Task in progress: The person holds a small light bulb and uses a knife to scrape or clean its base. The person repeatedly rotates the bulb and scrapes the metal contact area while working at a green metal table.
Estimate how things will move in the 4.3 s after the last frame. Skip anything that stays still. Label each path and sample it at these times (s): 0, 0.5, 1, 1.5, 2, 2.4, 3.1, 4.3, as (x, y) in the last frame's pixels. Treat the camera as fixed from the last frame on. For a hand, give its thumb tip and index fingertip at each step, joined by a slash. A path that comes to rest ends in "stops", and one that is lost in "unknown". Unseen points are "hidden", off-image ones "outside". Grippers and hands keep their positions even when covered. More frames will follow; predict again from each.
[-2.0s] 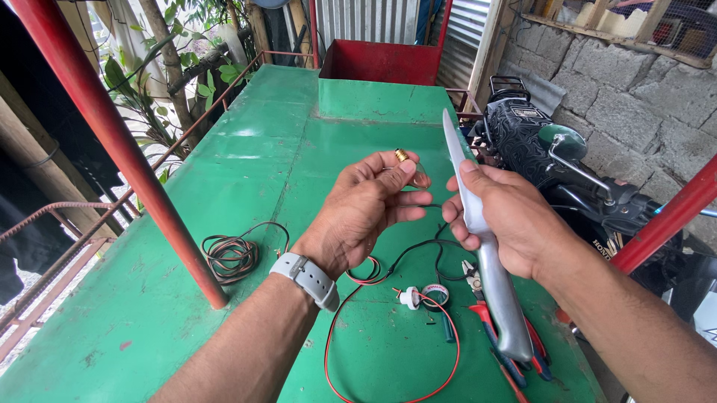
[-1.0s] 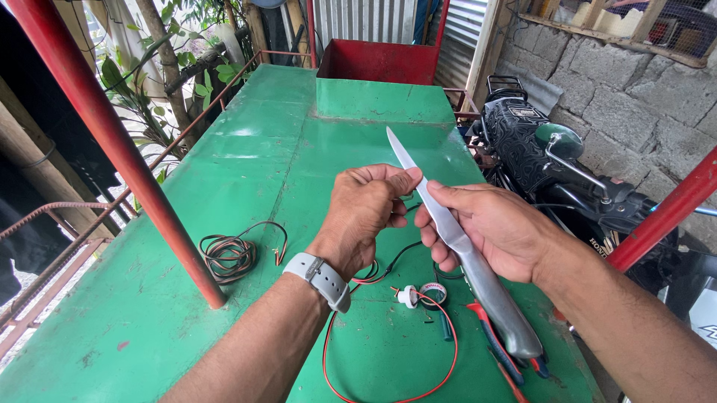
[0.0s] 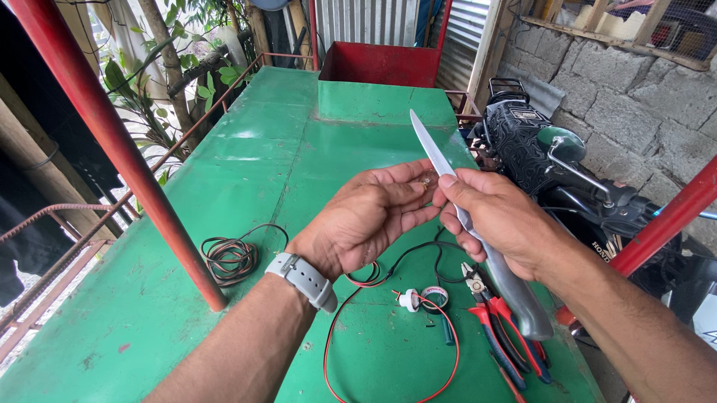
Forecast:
small light bulb with brass base: (423, 181) (430, 175) (429, 171) (429, 171) (429, 168) (427, 171) stops
stainless steel knife: (472, 227) (466, 195) (455, 169) (453, 167) (454, 167) (447, 170) stops
left hand: (417, 181)/(443, 164) (431, 185)/(439, 155) (431, 183)/(431, 150) (434, 182)/(432, 151) (433, 180)/(425, 150) (434, 182)/(433, 154) (434, 182)/(425, 154) (443, 187)/(439, 163)
right hand: (443, 176)/(439, 207) (444, 165)/(427, 188) (439, 170)/(459, 186) (438, 168)/(463, 183) (439, 170)/(463, 184) (439, 173)/(457, 189) (437, 175)/(454, 190) (437, 179)/(446, 188)

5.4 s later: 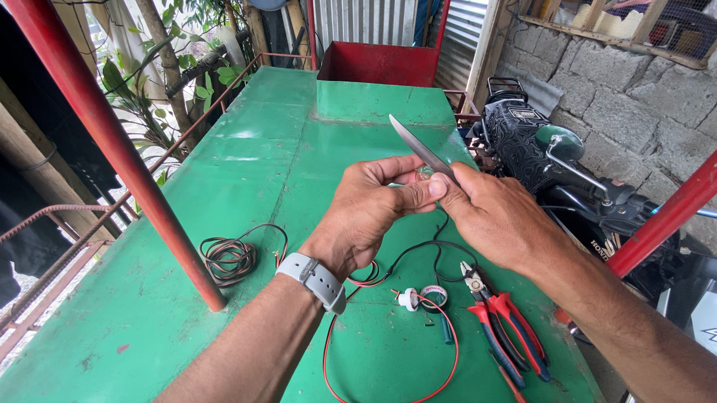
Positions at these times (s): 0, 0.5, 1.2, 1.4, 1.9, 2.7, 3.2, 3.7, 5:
stainless steel knife: (450, 176) (458, 187) (461, 190) (462, 186) (468, 171) (457, 171) stops
left hand: (441, 186)/(436, 165) (440, 194)/(434, 165) (439, 192)/(432, 156) (435, 191)/(429, 154) (440, 187)/(432, 150) (423, 169)/(437, 148) (423, 166)/(433, 147) (423, 165)/(433, 150) (414, 160)/(427, 147)
right hand: (437, 180)/(455, 196) (430, 185)/(449, 195) (431, 184)/(445, 190) (451, 181)/(452, 199) (447, 163)/(447, 188) (437, 174)/(449, 187) (435, 171)/(464, 191) (433, 171)/(459, 188) (431, 168)/(447, 184)

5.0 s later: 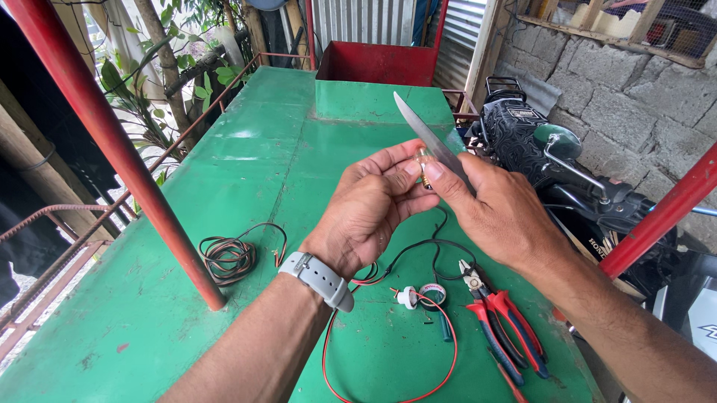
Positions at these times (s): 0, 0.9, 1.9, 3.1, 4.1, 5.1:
left hand: (414, 159)/(428, 146) (414, 166)/(429, 157) (416, 166)/(429, 157) (418, 167)/(429, 154) (424, 171)/(432, 160) (426, 168)/(434, 158)
right hand: (431, 166)/(447, 182) (433, 170)/(463, 196) (432, 173)/(458, 198) (439, 181)/(450, 193) (434, 184)/(455, 193) (431, 184)/(460, 188)

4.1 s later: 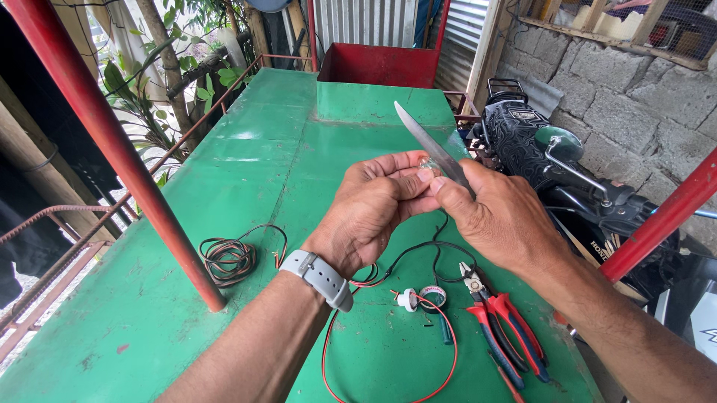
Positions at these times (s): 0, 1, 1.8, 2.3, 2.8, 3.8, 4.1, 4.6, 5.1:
small light bulb with brass base: (429, 168) (430, 166) (434, 173) (437, 174) (435, 179) stops
left hand: (425, 171)/(433, 159) (427, 167)/(435, 157) (428, 168)/(440, 159) (425, 170)/(435, 155) (428, 183)/(443, 163) (434, 183)/(444, 172) (437, 187)/(444, 171) stops
right hand: (435, 184)/(456, 192) (432, 183)/(461, 187) (435, 195)/(457, 192) (429, 199)/(456, 189) (427, 208)/(450, 185) (428, 217)/(464, 195) stops

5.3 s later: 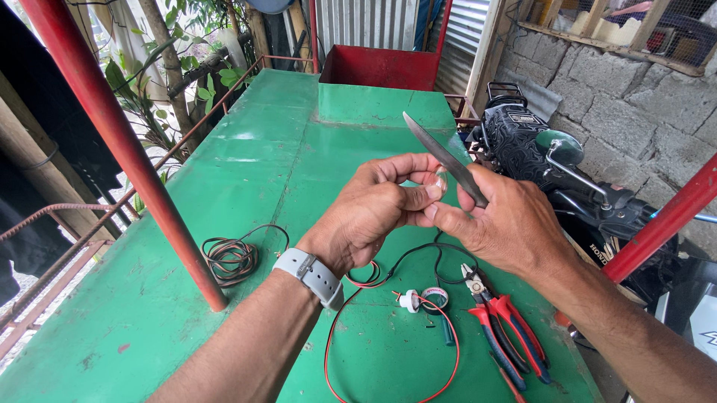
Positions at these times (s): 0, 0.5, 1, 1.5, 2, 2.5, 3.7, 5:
small light bulb with brass base: (440, 179) (440, 181) (428, 182) (417, 168) (422, 150) (425, 142) (423, 139) (422, 156)
left hand: (438, 190)/(445, 170) (436, 183)/(446, 173) (430, 171)/(438, 159) (416, 164)/(427, 151) (441, 149)/(437, 142) (442, 143)/(432, 144) (440, 144)/(427, 145) (443, 157)/(439, 149)
right hand: (427, 218)/(468, 205) (428, 217)/(465, 203) (477, 155)/(451, 184) (453, 171)/(437, 156) (456, 170)/(440, 151) (456, 165)/(440, 142) (453, 166)/(433, 148) (459, 164)/(441, 151)

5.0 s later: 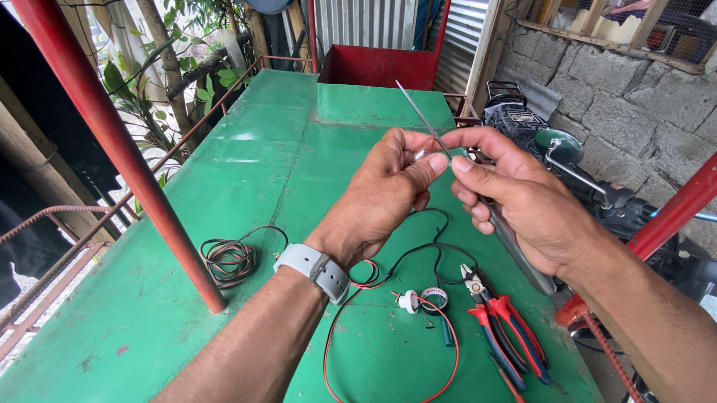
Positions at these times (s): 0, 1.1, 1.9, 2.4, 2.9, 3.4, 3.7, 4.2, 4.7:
small light bulb with brass base: (421, 156) (417, 161) (426, 165) (436, 163) (441, 165) (440, 165) (440, 166) (442, 167) (437, 173)
stainless steel knife: (473, 185) (488, 200) (480, 190) (474, 166) (474, 158) (472, 159) (474, 159) (474, 160) (468, 162)
left hand: (442, 156)/(438, 149) (433, 164)/(443, 148) (431, 164)/(431, 156) (440, 169)/(447, 149) (439, 160)/(454, 147) (441, 160)/(453, 151) (443, 162)/(454, 151) (442, 163)/(456, 154) (443, 165)/(451, 159)
right hand: (458, 163)/(440, 151) (484, 152)/(454, 161) (470, 152)/(455, 182) (438, 157)/(447, 181) (452, 160)/(465, 183) (448, 161)/(460, 176) (448, 162)/(460, 173) (449, 161)/(455, 164) (443, 167)/(456, 175)

